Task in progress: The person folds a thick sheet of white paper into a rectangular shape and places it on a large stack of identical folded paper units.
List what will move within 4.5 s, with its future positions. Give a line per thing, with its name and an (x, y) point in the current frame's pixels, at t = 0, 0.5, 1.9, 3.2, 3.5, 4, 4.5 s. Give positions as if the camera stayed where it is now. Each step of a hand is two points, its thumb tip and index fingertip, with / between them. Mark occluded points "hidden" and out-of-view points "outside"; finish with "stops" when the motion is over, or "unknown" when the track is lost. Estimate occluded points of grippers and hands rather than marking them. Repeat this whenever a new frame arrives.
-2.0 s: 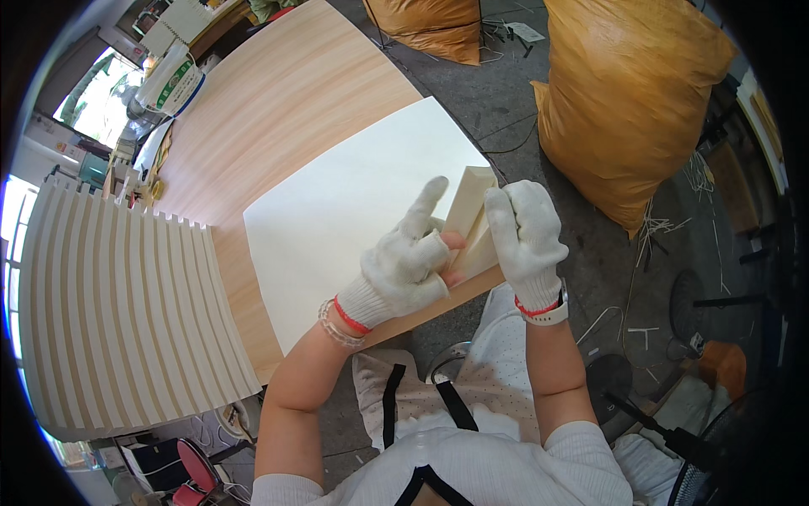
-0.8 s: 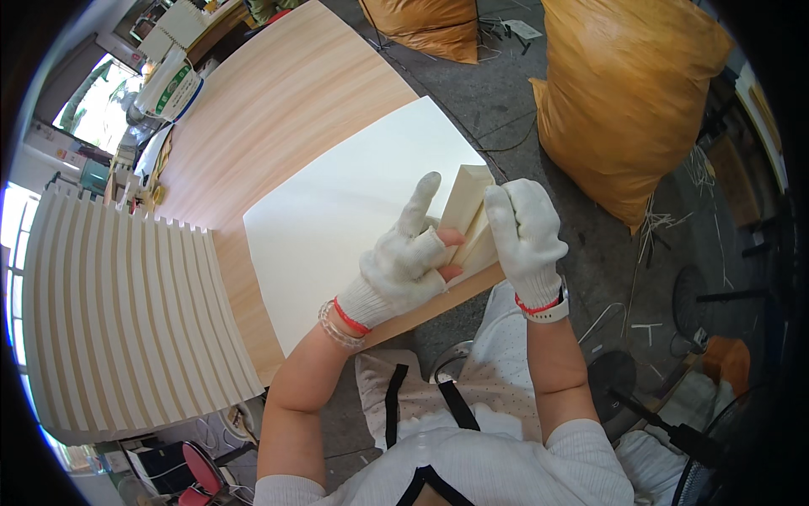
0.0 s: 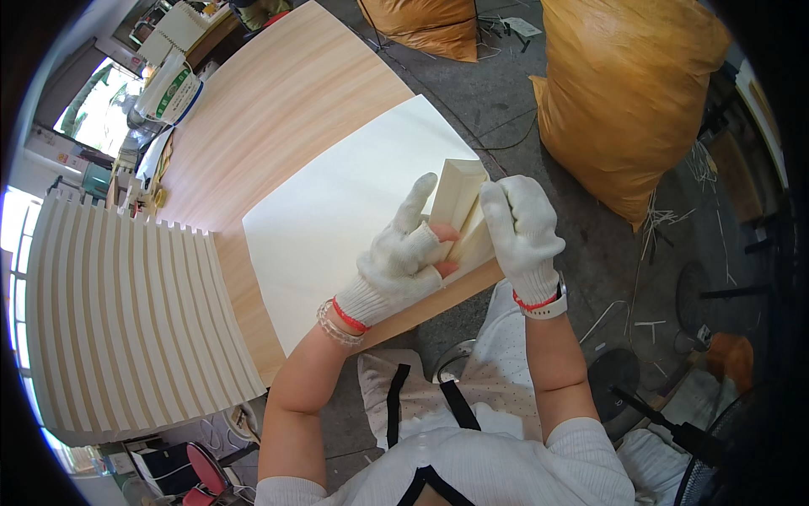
bundle of white paper sheets: (359, 215) (362, 213) (363, 213) (368, 212) (363, 216) (338, 220) (137, 262)
left hand: (444, 264)/(453, 238) (445, 267)/(457, 235) (441, 256)/(463, 230) (449, 265)/(455, 240) (441, 260)/(462, 229) (405, 249)/(419, 204) (166, 294)/(115, 279)
right hand: (485, 188)/(497, 208) (484, 190)/(496, 207) (483, 198)/(485, 201) (482, 198)/(487, 201) (495, 214)/(498, 210) (448, 258)/(442, 228) (331, 356)/(310, 337)

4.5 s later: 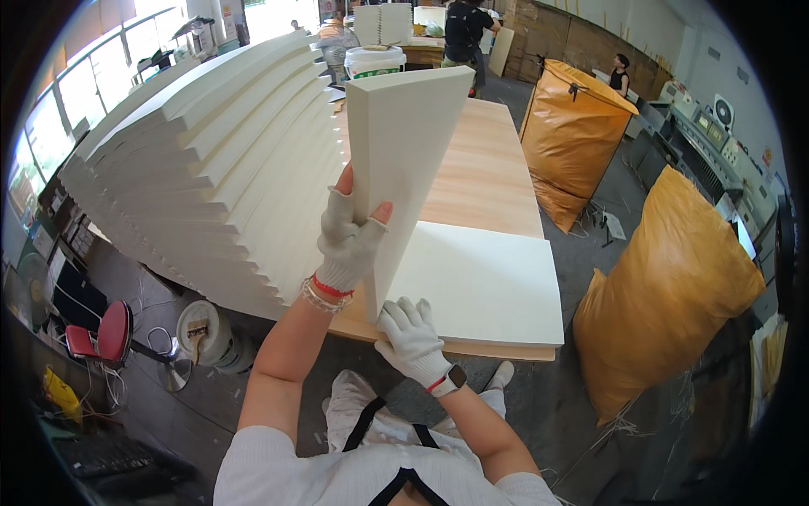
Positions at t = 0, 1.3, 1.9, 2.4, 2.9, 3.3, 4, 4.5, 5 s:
bundle of white paper sheets: (402, 171) outside (169, 92) (167, 93) (167, 95) (187, 74) hidden hidden hidden
left hand: (386, 204)/(356, 154) (87, 73)/(92, 44) (115, 147)/(121, 128) (112, 147)/(120, 131) (112, 150)/(119, 134) (125, 222)/(113, 205) (449, 319)/(459, 286) (512, 341)/(513, 336) (509, 346)/(510, 330)
right hand: (380, 343)/(384, 318) outside/(241, 1) (190, 100)/(252, 60) (198, 100)/(252, 61) (196, 105)/(244, 60) (488, 237)/(483, 226) (560, 344)/(559, 344) (542, 315)/(554, 320) (563, 314)/(565, 309)

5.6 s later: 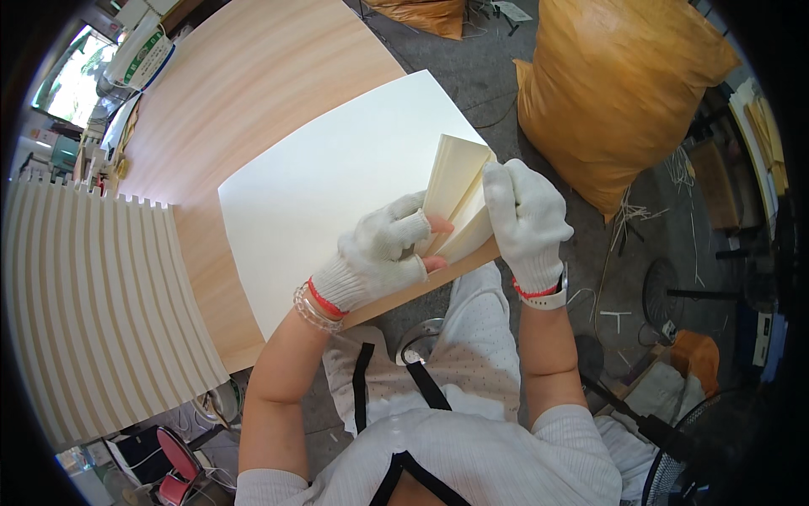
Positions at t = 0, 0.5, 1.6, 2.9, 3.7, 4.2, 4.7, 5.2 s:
left hand: (436, 267)/(446, 229) (435, 265)/(450, 227) (428, 251)/(452, 224) (432, 246)/(442, 212) (424, 245)/(456, 217) (428, 246)/(457, 215) (441, 253)/(451, 220) (443, 260)/(447, 227)
right hand: (485, 180)/(488, 181) (481, 172)/(497, 196) stops

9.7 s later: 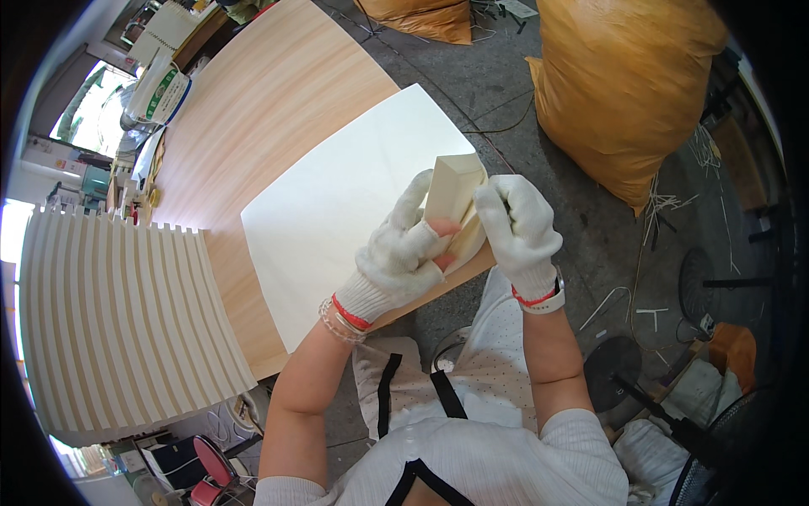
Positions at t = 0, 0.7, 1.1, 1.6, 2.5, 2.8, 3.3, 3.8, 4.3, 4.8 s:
bundle of white paper sheets: (355, 207) (356, 207) (356, 207) (355, 209) (288, 204) (152, 223) (78, 269) hidden hidden (43, 372)
left hand: (441, 258)/(461, 224) (444, 256)/(455, 231) (448, 259)/(454, 231) (447, 260)/(447, 233) (320, 213)/(291, 149) (168, 262)/(127, 237) (67, 279)/(44, 271) unknown
right hand: (478, 191)/(487, 202) (480, 190)/(489, 202) (481, 188)/(488, 198) (480, 189)/(488, 197) (343, 327)/(326, 304) (328, 345)/(300, 326) (331, 342)/(302, 315) (105, 267)/(69, 269) unknown

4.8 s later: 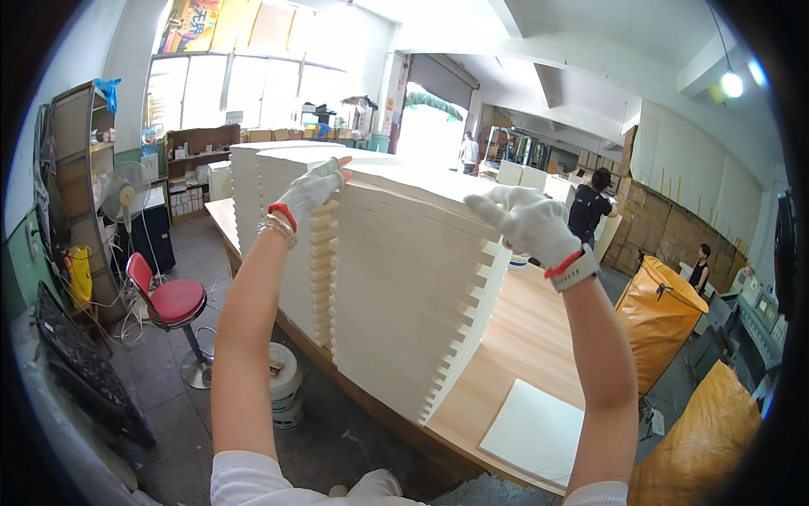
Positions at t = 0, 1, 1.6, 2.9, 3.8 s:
left hand: (346, 177)/(346, 167) (329, 183)/(340, 173) (336, 180)/(339, 172) (521, 460)/(541, 457) (560, 479)/(561, 475)
right hand: (470, 205)/(489, 209) (473, 217)/(487, 213) (471, 219)/(488, 215) (597, 496)/(606, 495) (594, 469)/(597, 463)

